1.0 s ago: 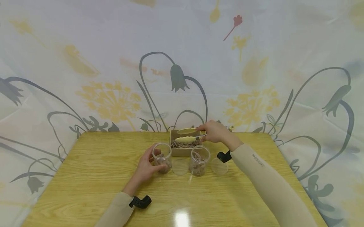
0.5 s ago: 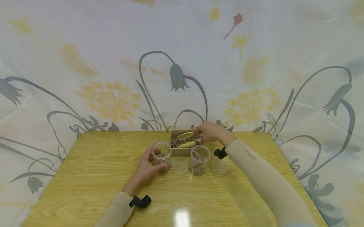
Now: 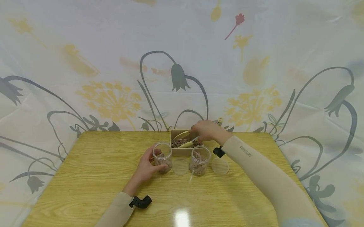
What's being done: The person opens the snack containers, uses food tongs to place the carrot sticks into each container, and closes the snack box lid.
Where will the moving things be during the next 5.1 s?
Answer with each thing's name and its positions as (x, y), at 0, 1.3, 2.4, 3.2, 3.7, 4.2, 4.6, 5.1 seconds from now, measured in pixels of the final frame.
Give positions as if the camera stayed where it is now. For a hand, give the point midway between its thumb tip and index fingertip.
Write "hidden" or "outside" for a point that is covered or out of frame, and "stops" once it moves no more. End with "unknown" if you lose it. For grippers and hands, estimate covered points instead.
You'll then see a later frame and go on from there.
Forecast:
yellow-tipped metal food tongs: (195, 137) (197, 132) (197, 125) (185, 133) (183, 135) (180, 135) (174, 140) (176, 137)
bunch of brownish carrot sticks: (176, 144) (178, 140) (172, 132) (163, 150) (162, 150) (164, 149) (162, 153) (162, 160)
right hand: (195, 136) (197, 134) (196, 129) (184, 137) (182, 139) (178, 139) (175, 146) (175, 141)

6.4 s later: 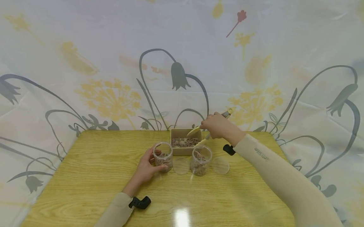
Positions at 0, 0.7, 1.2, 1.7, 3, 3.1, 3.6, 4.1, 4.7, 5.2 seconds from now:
yellow-tipped metal food tongs: (209, 129) (203, 127) (202, 131) (205, 131) (198, 129) (195, 131) (186, 139) (186, 141) (187, 141) (197, 134)
bunch of brownish carrot sticks: hidden hidden (186, 141) (186, 138) (172, 131) (168, 132) (159, 144) (159, 147) (160, 151) (162, 154)
right hand: (207, 132) (202, 132) (203, 133) (204, 133) (197, 131) (194, 133) (185, 142) (185, 144) (187, 144) (195, 136)

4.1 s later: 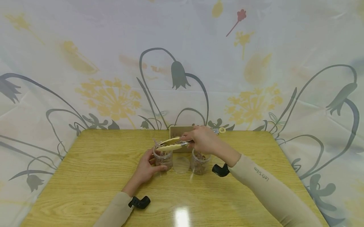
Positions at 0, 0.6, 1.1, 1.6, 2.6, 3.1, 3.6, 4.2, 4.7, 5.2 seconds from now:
yellow-tipped metal food tongs: (186, 140) (187, 140) (197, 133) (202, 131) (201, 133) (196, 134) (198, 135) (203, 134) (203, 129) (199, 131)
bunch of brownish carrot sticks: (159, 146) (160, 150) (162, 153) hidden hidden hidden hidden hidden hidden hidden
bunch of brownish carrot sticks: hidden hidden hidden hidden hidden (178, 140) (178, 140) (180, 138) (179, 132) (173, 134)
right hand: (185, 143) (187, 143) (195, 135) (201, 133) (198, 136) (196, 135) (198, 137) (202, 137) (202, 132) (199, 135)

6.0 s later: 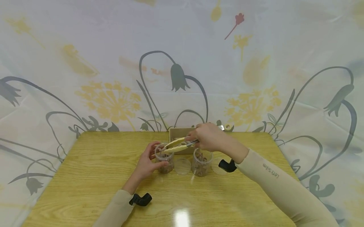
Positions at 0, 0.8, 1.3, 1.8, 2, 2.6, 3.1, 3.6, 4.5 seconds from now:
yellow-tipped metal food tongs: (191, 141) (202, 131) (206, 133) (205, 133) (203, 132) (202, 134) (201, 135) (201, 134) (200, 128)
bunch of brownish carrot sticks: hidden hidden hidden hidden hidden hidden (183, 141) (183, 140) (177, 130)
right hand: (191, 144) (201, 133) (207, 136) (205, 139) (204, 138) (202, 137) (200, 137) (200, 137) (200, 131)

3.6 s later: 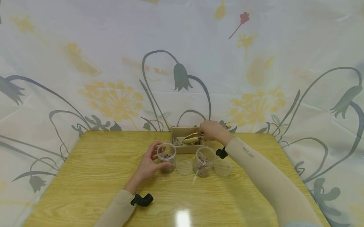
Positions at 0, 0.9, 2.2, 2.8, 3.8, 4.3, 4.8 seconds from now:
yellow-tipped metal food tongs: (204, 134) (203, 128) (190, 142) (202, 130) (198, 122) (202, 127) (204, 126)
bunch of brownish carrot sticks: (185, 140) (179, 130) (163, 150) hidden hidden hidden hidden
right hand: (202, 137) (202, 131) (189, 146) (200, 131) (198, 124) (200, 129) (204, 129)

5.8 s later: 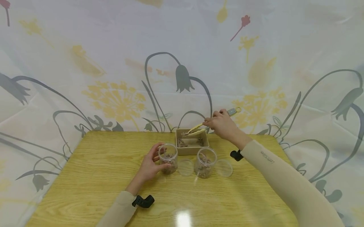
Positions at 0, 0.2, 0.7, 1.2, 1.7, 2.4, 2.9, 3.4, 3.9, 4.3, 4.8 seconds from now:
yellow-tipped metal food tongs: (210, 122) (211, 119) (200, 125) (192, 133) (188, 136) (192, 131) (226, 127) (254, 147) (261, 164) stops
bunch of brownish carrot sticks: (188, 134) (185, 130) (171, 142) (167, 152) (168, 157) hidden hidden hidden hidden hidden hidden
right hand: (208, 126) (208, 122) (198, 127) (189, 136) (184, 141) (189, 133) (220, 128) (251, 146) (260, 161) (260, 164) (260, 164)

